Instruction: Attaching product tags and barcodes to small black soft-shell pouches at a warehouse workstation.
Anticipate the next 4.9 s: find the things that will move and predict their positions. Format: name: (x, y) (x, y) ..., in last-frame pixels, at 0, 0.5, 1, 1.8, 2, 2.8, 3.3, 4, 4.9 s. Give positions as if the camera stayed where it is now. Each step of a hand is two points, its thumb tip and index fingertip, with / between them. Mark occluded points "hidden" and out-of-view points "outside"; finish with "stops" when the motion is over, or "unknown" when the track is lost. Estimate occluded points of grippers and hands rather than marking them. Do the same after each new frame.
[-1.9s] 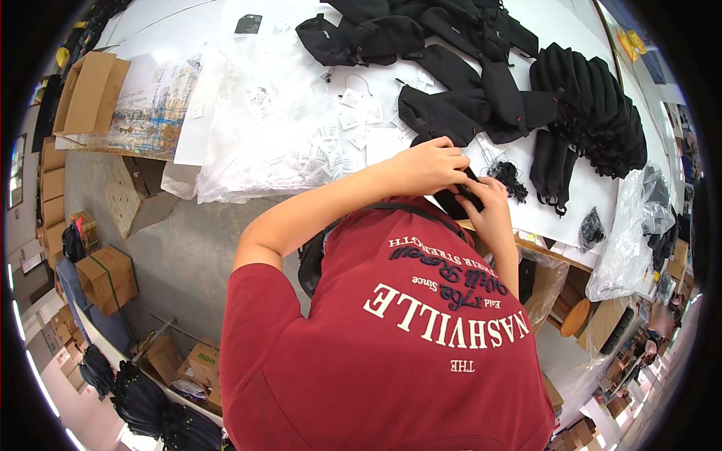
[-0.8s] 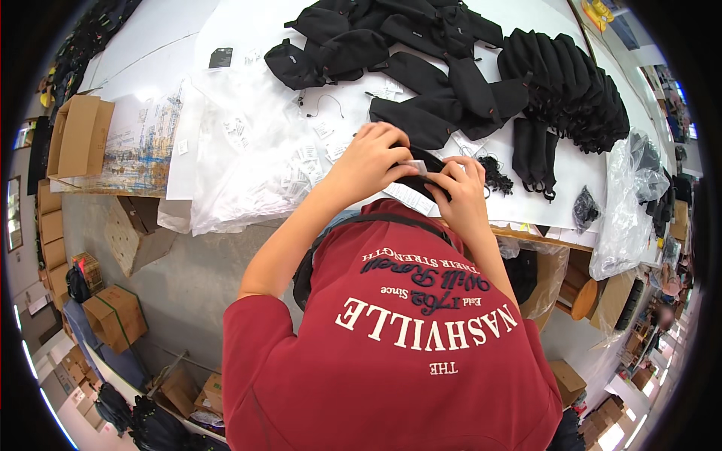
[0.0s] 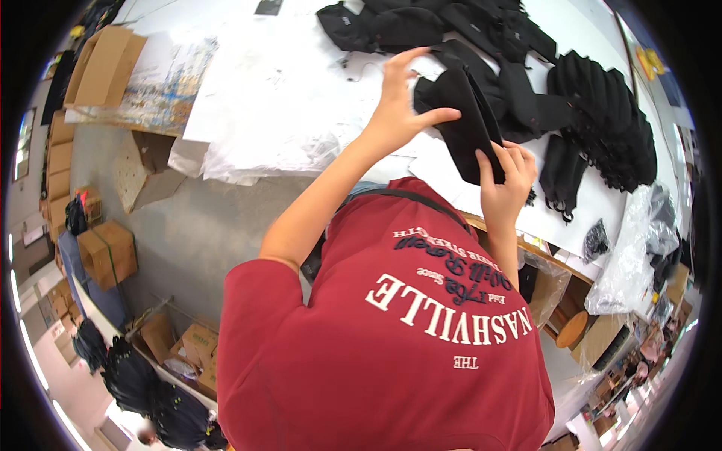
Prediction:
black soft-shell pouch: (467, 122) (390, 138) (424, 122) (465, 151) (472, 150) (451, 148) (428, 144) (418, 104) (434, 109)
left hand: (454, 120)/(432, 64) (378, 127)/(382, 123) (420, 120)/(431, 106) (467, 138)/(468, 122) (478, 152)/(443, 85) (437, 158)/(452, 99) (445, 100)/(453, 107) (425, 53)/(437, 66) (422, 138)/(438, 132)
right hand: (479, 155)/(485, 144) (483, 185)/(484, 173) (507, 154)/(503, 126) (535, 126)/(541, 119) (524, 126)/(533, 120) (499, 121)/(506, 117) (475, 119)/(482, 115) (419, 172)/(419, 168) (475, 157)/(505, 131)

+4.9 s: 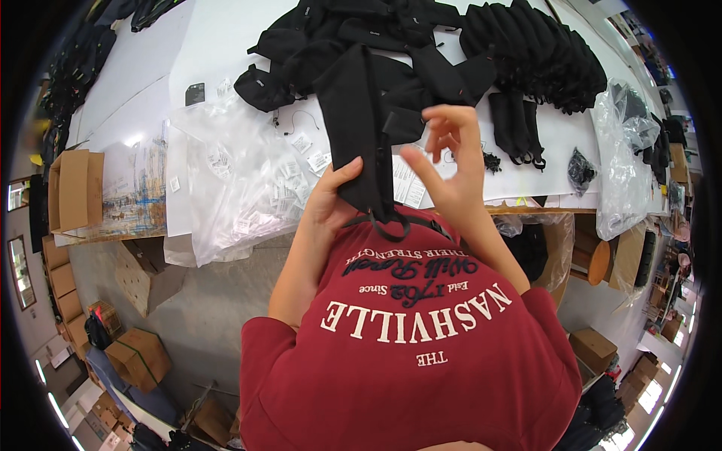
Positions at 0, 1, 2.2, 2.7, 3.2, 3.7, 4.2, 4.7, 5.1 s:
black soft-shell pouch: (357, 130) (297, 106) (344, 115) (354, 116) (371, 122) (369, 121) (362, 117) (404, 178) (523, 117)
left hand: (355, 162)/(371, 148) (313, 137)/(330, 125) (350, 143)/(354, 127) (350, 145)/(361, 135) (351, 149)/(367, 145) (347, 148)/(366, 144) (339, 141)/(356, 128) (354, 175)/(349, 154) (360, 181)/(355, 169)
right hand: (400, 159)/(416, 121) (398, 188)/(400, 180) (397, 174)/(402, 167) (397, 192)/(399, 183) (390, 181)/(394, 174) (386, 189)/(388, 184) (389, 187)/(375, 153) (441, 177)/(439, 144) (531, 148)/(542, 137)

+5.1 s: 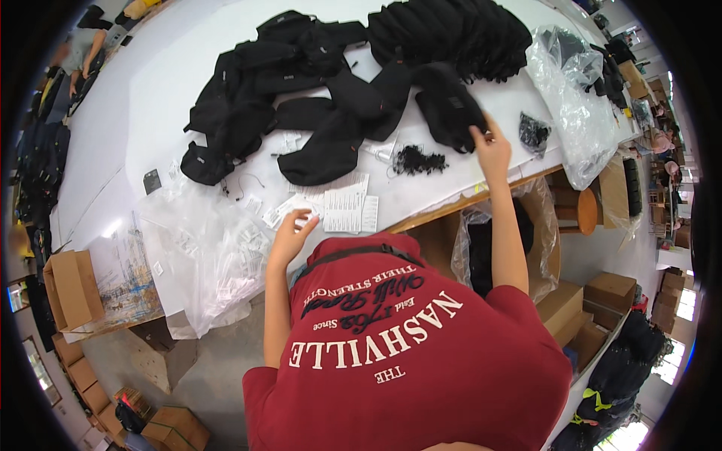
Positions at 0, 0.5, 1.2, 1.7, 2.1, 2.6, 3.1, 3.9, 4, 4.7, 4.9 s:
black soft-shell pouch: (449, 107) (436, 116) stops
black and white hang tag booklet: hidden (325, 203) (319, 203) (315, 198) (310, 206) (311, 220) (330, 224) (333, 225) (331, 224) (315, 226) (312, 224)
thin black tag string: hidden hidden hidden hidden hidden hidden hidden (402, 179) (405, 177) (385, 166) (352, 201)
left hand: (316, 222)/(309, 212) (335, 216)/(314, 213) (319, 212)/(313, 197) (279, 206)/(309, 185) (306, 219)/(295, 185) (302, 220)/(292, 210) (323, 232)/(320, 209) (327, 226)/(320, 215) (325, 226)/(318, 215) (320, 227)/(309, 202) (324, 224)/(307, 205)
right hand: (469, 133)/(477, 117) (442, 140)/(442, 131) (383, 167)/(387, 163) (384, 136)/(389, 133) (383, 147)/(378, 133) (410, 190)/(409, 184) (404, 186)/(408, 183) (406, 187)/(411, 185) (409, 179)/(414, 178) (391, 160)/(394, 157) (352, 204)/(357, 198)

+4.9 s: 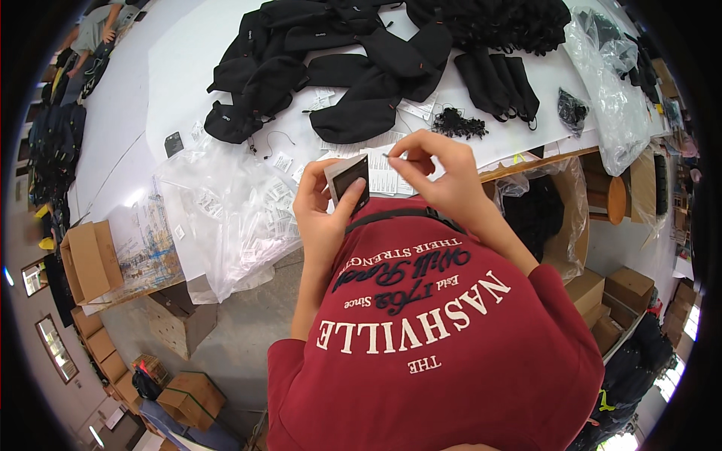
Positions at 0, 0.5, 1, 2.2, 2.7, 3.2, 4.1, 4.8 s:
black soft-shell pouch: (350, 122) (350, 122) (350, 122) (315, 137) (329, 164) (319, 181) (337, 186) (340, 185)
black and white hang tag booklet: (349, 184) (356, 189) (362, 213) (409, 173) hidden hidden hidden (372, 182)
thin black tag string: (395, 159) (377, 170) (373, 191) (412, 162) (354, 184) (336, 195) (361, 197) (359, 194)
left hand: (362, 184)/(344, 162) (360, 187)/(350, 175) (344, 189)/(358, 194) (340, 182)/(349, 167) (344, 200)/(346, 184) (323, 201)/(321, 198) (359, 206)/(359, 208) (357, 203)/(356, 204)
right hand: (396, 162)/(401, 157) (383, 174)/(387, 167) (384, 188)/(386, 180) (410, 172)/(414, 173) (360, 186)/(362, 182) (347, 201)/(346, 195) (367, 191)/(363, 189) (364, 194)/(360, 188)

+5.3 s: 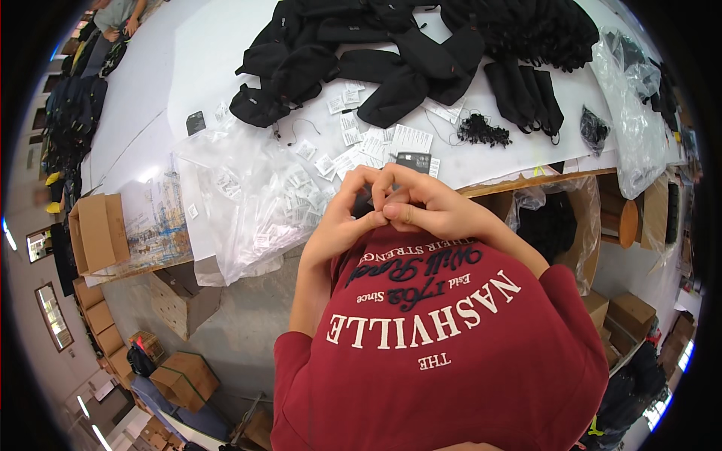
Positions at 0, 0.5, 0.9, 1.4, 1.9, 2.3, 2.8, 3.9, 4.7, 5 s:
black soft-shell pouch: (363, 203) (384, 186) (357, 210) (339, 201) (363, 200) (372, 188) (374, 195) (364, 213) (411, 196) (410, 193)
black and white hang tag booklet: (415, 165) (416, 216) (411, 183) (385, 147) (424, 141) (417, 137) (420, 134) (400, 163) (487, 102) (485, 103)
thin black tag string: (384, 205) (420, 203) (406, 202) (411, 182) (441, 167) (444, 164) (441, 164) (418, 192) (487, 149) (465, 132)
left hand: (385, 203)/(385, 184) (367, 224)/(405, 203) (353, 210)/(361, 184) (324, 211)/(314, 200) (349, 210)/(340, 200) (353, 204)/(347, 194) (352, 202)/(347, 195) (340, 230)/(352, 217) (399, 201)/(395, 195) (395, 197)/(392, 192)
right hand: (387, 212)/(386, 210) (429, 185)/(425, 180) (423, 188)/(417, 181) (433, 168)/(424, 159) (467, 145)/(461, 137) (471, 143)/(468, 136) (468, 141)/(460, 134) (396, 144)/(385, 149) (491, 106)/(470, 109) (495, 102)/(482, 107)

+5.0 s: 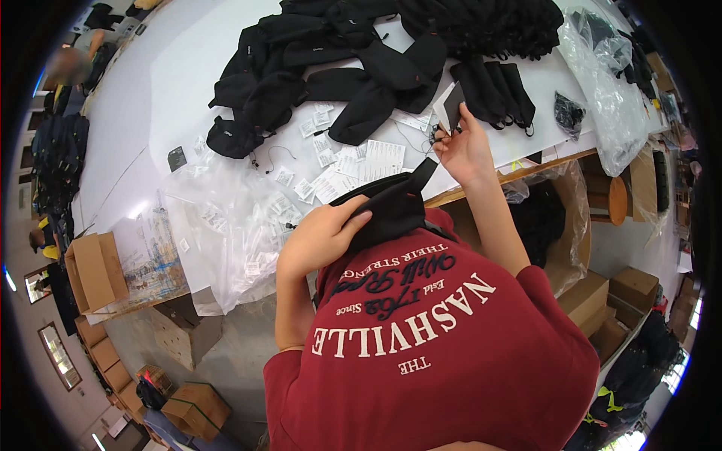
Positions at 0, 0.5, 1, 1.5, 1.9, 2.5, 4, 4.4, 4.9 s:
black soft-shell pouch: (384, 209) (371, 200) (383, 190) (379, 192) (379, 184) (381, 184) (352, 185) (334, 181) (321, 157)
black and white hang tag booklet: (451, 107) (427, 106) (374, 179) hidden hidden hidden hidden hidden hidden
thin black tag string: (434, 140) (420, 146) hidden hidden hidden hidden hidden hidden hidden
left hand: (369, 215)/(367, 210) (356, 217)/(350, 205) (370, 197)/(367, 188) (310, 175)/(301, 169) (311, 182)/(301, 174) (306, 188)/(299, 186) (348, 176)/(351, 163) (321, 160)/(329, 150) (281, 159)/(295, 143)
right hand: (461, 105)/(448, 112) (438, 99)/(436, 116) (392, 182)/(398, 175) (407, 196)/(415, 189) (404, 190)/(411, 183) (403, 190)/(409, 179) (366, 117)/(353, 96) (372, 182)/(370, 171) (370, 190)/(361, 149)

